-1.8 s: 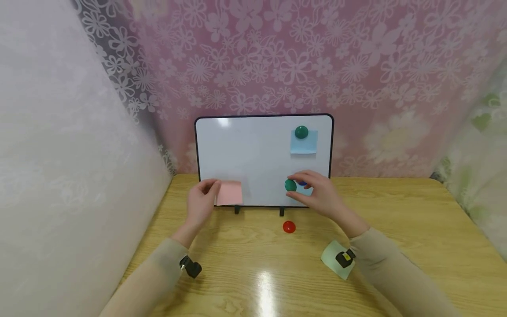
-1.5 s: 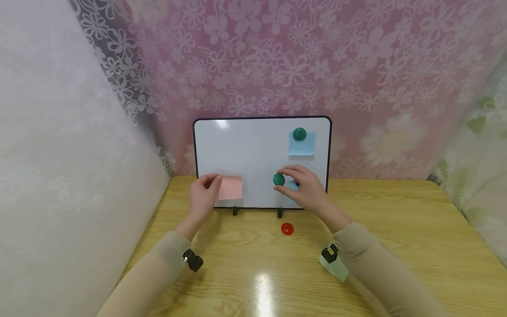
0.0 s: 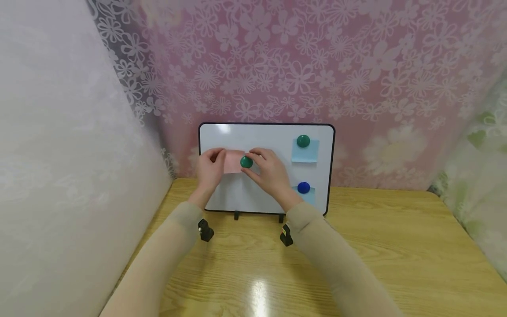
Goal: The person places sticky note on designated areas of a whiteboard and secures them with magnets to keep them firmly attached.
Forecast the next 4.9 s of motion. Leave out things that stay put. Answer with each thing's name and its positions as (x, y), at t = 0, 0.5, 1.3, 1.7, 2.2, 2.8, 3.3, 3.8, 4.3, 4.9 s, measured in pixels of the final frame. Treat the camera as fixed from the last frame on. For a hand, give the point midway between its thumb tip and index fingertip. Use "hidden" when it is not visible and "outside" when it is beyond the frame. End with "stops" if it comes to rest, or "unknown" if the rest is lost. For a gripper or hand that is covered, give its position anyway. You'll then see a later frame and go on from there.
pink sticky note: (234, 161) (233, 156) (231, 153) (231, 151) (231, 150) (230, 151) (231, 151) stops
round green magnet: (246, 162) (236, 149) (236, 142) stops
left hand: (231, 150) (233, 144) (231, 139) (232, 138) (231, 137) (231, 137) (232, 138) (232, 137) (227, 140) (228, 147)
right hand: (250, 162) (241, 149) (240, 142) (240, 140) (240, 138) (239, 139) (239, 138) (240, 139) (244, 145) (248, 155)

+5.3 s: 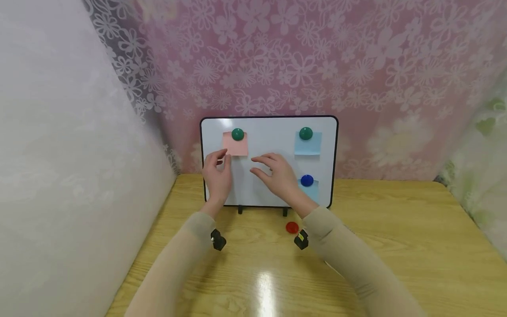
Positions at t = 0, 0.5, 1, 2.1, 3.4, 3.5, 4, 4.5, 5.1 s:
left hand: (234, 153) (258, 178) (288, 214) (304, 238) (301, 232) stops
right hand: (257, 165) (282, 190) (307, 211) (346, 232) (344, 242) stops

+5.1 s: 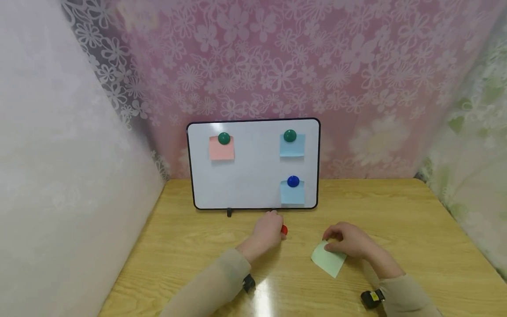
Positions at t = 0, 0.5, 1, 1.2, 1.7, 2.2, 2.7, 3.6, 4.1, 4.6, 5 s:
round red magnet: (284, 231) (284, 231) (284, 230) (283, 231) (282, 230) (279, 230) (274, 228) (271, 226) (263, 224) (257, 222) (250, 221)
light green sticky note: (329, 258) (328, 258) (329, 259) (328, 258) (328, 256) (325, 247) (323, 239) (316, 240) (307, 236) (294, 230) (284, 225)
left hand: (288, 233) (288, 233) (288, 234) (287, 233) (287, 233) (286, 232) (282, 229) (279, 227) (272, 226) (265, 224) (258, 222)
right hand: (329, 244) (329, 244) (329, 243) (329, 243) (332, 241) (334, 233) (335, 227) (327, 227) (320, 224) (308, 220) (299, 214)

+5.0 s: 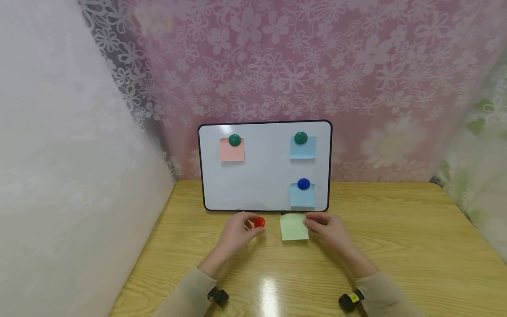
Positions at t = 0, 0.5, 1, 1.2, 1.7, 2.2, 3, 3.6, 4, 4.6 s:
round red magnet: (260, 223) (250, 220) (244, 216) (241, 216) (236, 215) (236, 213) (233, 208) (230, 203) (231, 201) (231, 197)
light green sticky note: (294, 227) (280, 223) (268, 218) (263, 217) (257, 213) (248, 209) (239, 202) (235, 196) stops
left hand: (268, 224) (259, 221) (253, 218) (250, 217) (245, 216) (244, 214) (241, 210) (239, 204) (239, 202) (239, 198)
right hand: (309, 217) (295, 213) (284, 210) (279, 209) (271, 206) (261, 201) (252, 194) (249, 190) stops

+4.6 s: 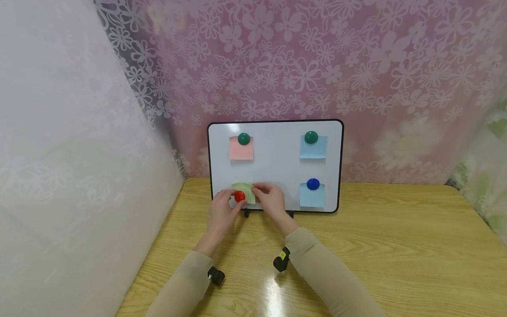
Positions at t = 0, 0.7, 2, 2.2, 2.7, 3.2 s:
round red magnet: (239, 196) (240, 189) (241, 184) stops
left hand: (248, 198) (248, 189) (249, 183) stops

